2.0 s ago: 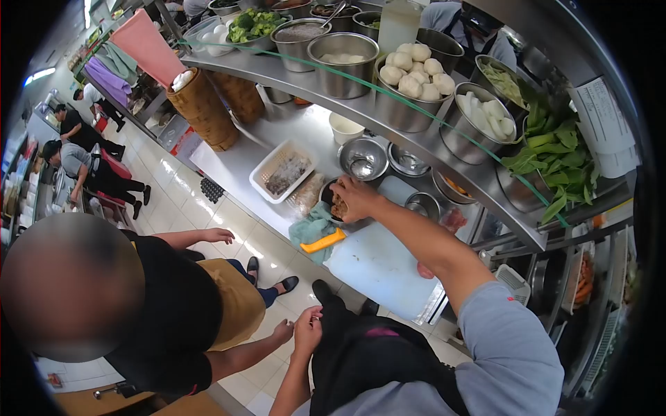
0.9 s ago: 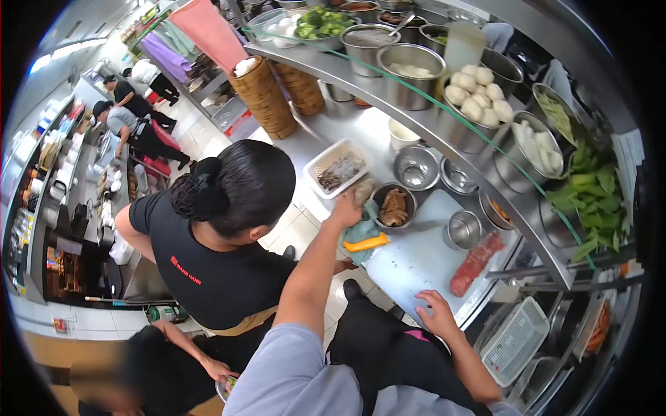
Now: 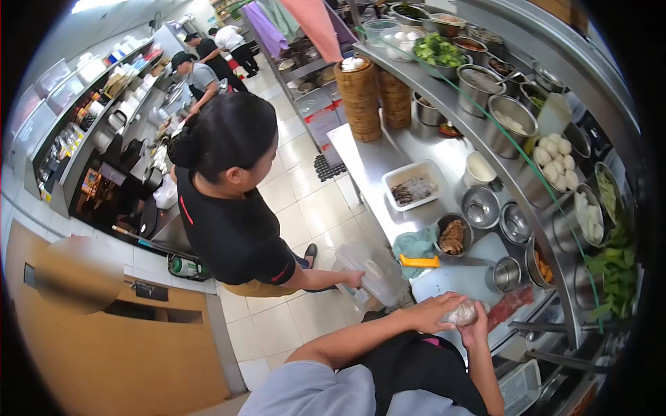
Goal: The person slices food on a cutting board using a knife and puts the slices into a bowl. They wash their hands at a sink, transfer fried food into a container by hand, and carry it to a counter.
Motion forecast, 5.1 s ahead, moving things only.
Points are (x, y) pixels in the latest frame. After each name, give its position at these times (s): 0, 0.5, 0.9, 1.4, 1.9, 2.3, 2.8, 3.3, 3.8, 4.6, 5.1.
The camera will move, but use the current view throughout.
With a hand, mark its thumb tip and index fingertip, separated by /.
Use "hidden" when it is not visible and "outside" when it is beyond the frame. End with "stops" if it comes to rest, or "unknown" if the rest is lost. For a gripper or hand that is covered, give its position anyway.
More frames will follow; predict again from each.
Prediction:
yellow-handled knife: (441, 262) (441, 262) (446, 261) (432, 273) (435, 293) (442, 295) (432, 296) (428, 275) (467, 266) stops
piece of cooked brown meat: (461, 313) (457, 306) (461, 296) (463, 290) (467, 295) (467, 297) (468, 297) (466, 293) (469, 316) (448, 291) (449, 283)
clear plastic wrap: (461, 313) (457, 306) (461, 296) (463, 290) (467, 295) (467, 297) (468, 297) (466, 293) (468, 317) (447, 290) (449, 283)
left hand: (451, 324)/(465, 293) (428, 282)/(437, 271) (428, 265)/(435, 259) (416, 278)/(417, 271) (416, 298)/(410, 291) (427, 301)/(422, 294) (410, 305)/(405, 298) (413, 286)/(419, 273) (465, 302)/(470, 290) (448, 286)/(450, 278) (445, 275)/(444, 272)
right hand: (479, 299)/(469, 296) (475, 295)/(470, 296) (465, 296)/(484, 289) (462, 292)/(480, 288) (462, 291)/(478, 289) (459, 293)/(479, 288) (458, 294)/(479, 288) (461, 288)/(478, 288) (471, 309)/(471, 299) (448, 298)/(465, 273) (444, 294)/(466, 268)

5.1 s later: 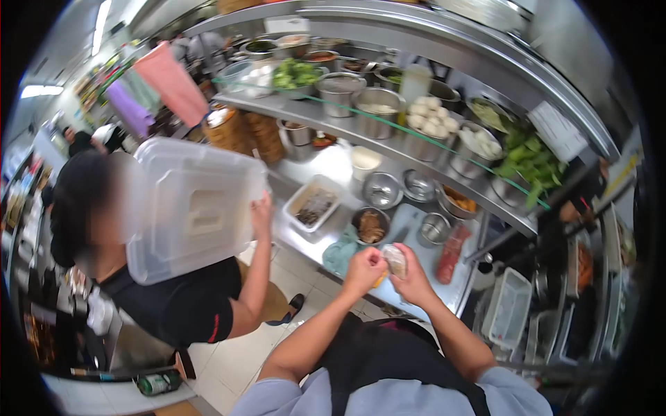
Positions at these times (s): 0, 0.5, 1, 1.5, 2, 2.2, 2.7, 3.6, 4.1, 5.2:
piece of cooked brown meat: (393, 260) (404, 261) (404, 261) (402, 267) (400, 261) (393, 269) (413, 260) (411, 256) (417, 268) hidden
clear plastic wrap: (392, 260) (403, 260) (404, 268) (396, 269) (396, 268) (389, 276) (389, 268) (361, 279) (361, 276) (473, 264)
left hand: (385, 258)/(382, 257) (393, 255)/(391, 258) (390, 248)/(389, 232) (390, 255)/(392, 258) (384, 251)/(389, 242) (388, 246)/(391, 248) (375, 249)/(377, 255) (328, 253)/(330, 263) (331, 250)/(332, 261) (469, 280)/(466, 272)
right hand: (393, 273)/(398, 242) (398, 271)/(406, 241) (405, 265)/(405, 241) (387, 270)/(392, 256) (390, 269)/(392, 247) (385, 282)/(387, 252) (399, 269)/(401, 248) (409, 237)/(407, 243) (432, 252)/(410, 258) (478, 273)/(459, 267)

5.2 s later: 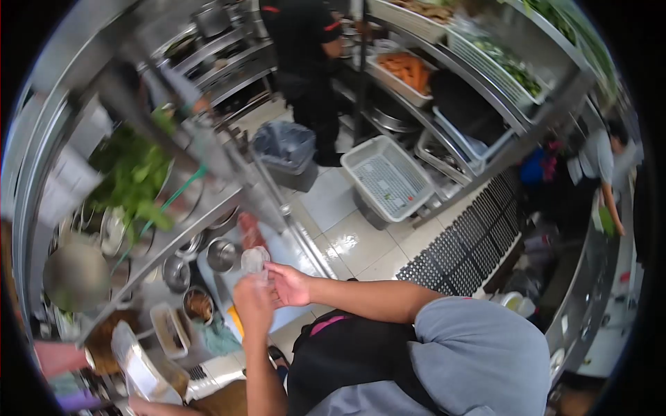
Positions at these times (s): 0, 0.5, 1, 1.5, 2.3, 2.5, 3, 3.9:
yellow-handled knife: (229, 307) (229, 307) (229, 307) (229, 307) (229, 307) (229, 307) (226, 302) (234, 345)
piece of cooked brown meat: hidden (255, 302) (255, 302) (255, 302) (255, 302) (255, 302) (255, 302) (247, 283)
clear plastic wrap: (255, 263) (403, 245) hidden hidden hidden hidden hidden hidden
large white perforated plastic basket: (387, 178) (387, 178) (385, 178) (341, 188) (387, 183) (387, 180) (379, 181) (379, 181)
left hand: (264, 282)/(256, 277) (333, 262)/(333, 248) (365, 233)/(358, 223) (345, 222)/(335, 217) (359, 229)/(357, 216) (325, 257)/(324, 243) (244, 324)/(233, 319) (240, 363)/(233, 359)
right hand: (268, 262)/(252, 276) (405, 234)/(403, 237) (394, 214)/(394, 214) (394, 201)/(389, 207) (408, 205)/(406, 205) (412, 203)/(422, 211) (262, 302)/(251, 290) (237, 284)/(236, 277)

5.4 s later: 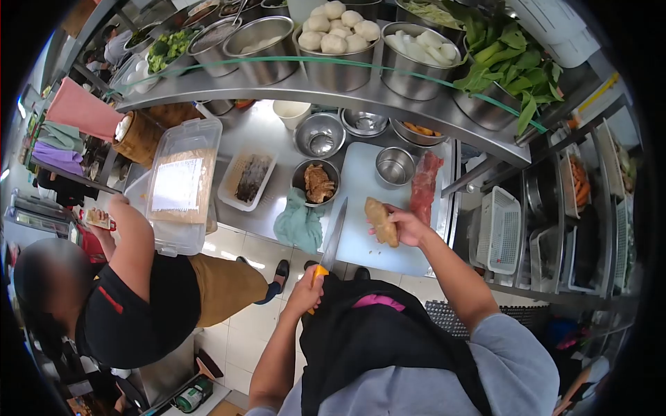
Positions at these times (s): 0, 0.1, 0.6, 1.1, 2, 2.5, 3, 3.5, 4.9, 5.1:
yellow-handled knife: (329, 256) (330, 255) (330, 256) (334, 251) (338, 259) (340, 260) (342, 257) (344, 250) (345, 257) (350, 243)
piece of cooked brown meat: (381, 222) (386, 219) (366, 230) stops
left hand: (322, 275)/(321, 267) (323, 275)/(323, 268) (328, 273)/(322, 271) (328, 273)/(324, 268) (327, 286)/(322, 281) (331, 291)/(325, 285) (335, 282)/(331, 277) (337, 277)/(332, 271) (333, 287)/(330, 283) (339, 271)/(337, 267)
right hand: (386, 220)/(372, 204) (390, 214)/(371, 203) (370, 242)/(362, 213) (373, 232)/(363, 214) (372, 236)/(360, 222) stops

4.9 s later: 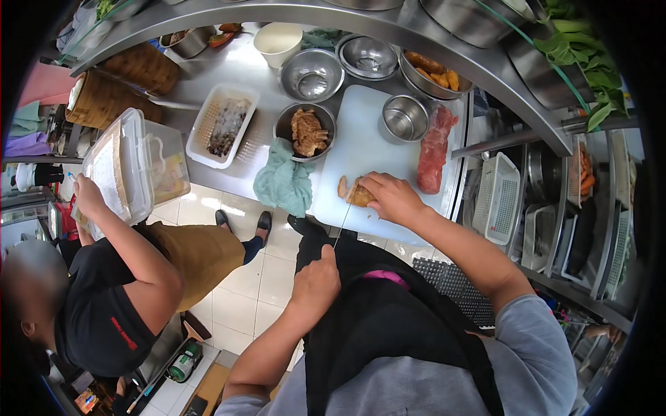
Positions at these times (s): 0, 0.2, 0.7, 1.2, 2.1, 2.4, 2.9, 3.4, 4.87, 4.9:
yellow-handled knife: (341, 227) (347, 208) (346, 209) (340, 222) (345, 220) (345, 224) (350, 207) (346, 211) (353, 210) (353, 210)
left hand: (328, 263)/(325, 259) (334, 244)/(332, 238) (334, 244)/(330, 240) (327, 257)/(324, 252) (334, 257)/(331, 252) (331, 263)/(328, 257) (337, 245)/(334, 238) (332, 247)/(328, 240) (337, 254)/(332, 247) (336, 254)/(332, 247)

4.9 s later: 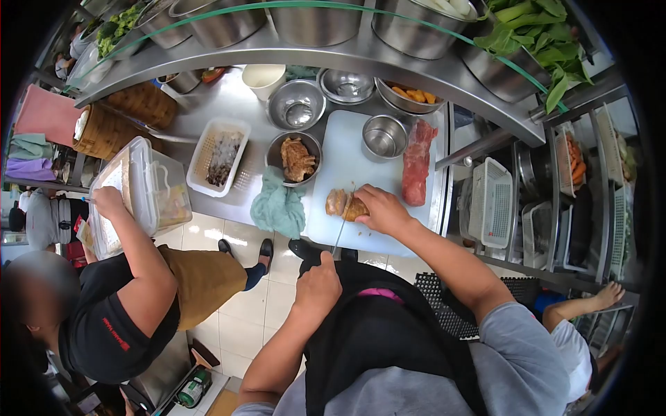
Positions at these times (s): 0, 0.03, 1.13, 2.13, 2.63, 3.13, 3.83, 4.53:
left hand: (329, 269)/(324, 263) (329, 269)/(325, 263) (325, 264)/(321, 257) (332, 261)/(327, 253) (329, 264)/(324, 257) (334, 254)/(327, 242) (328, 265)/(324, 254) (332, 260)/(326, 254)

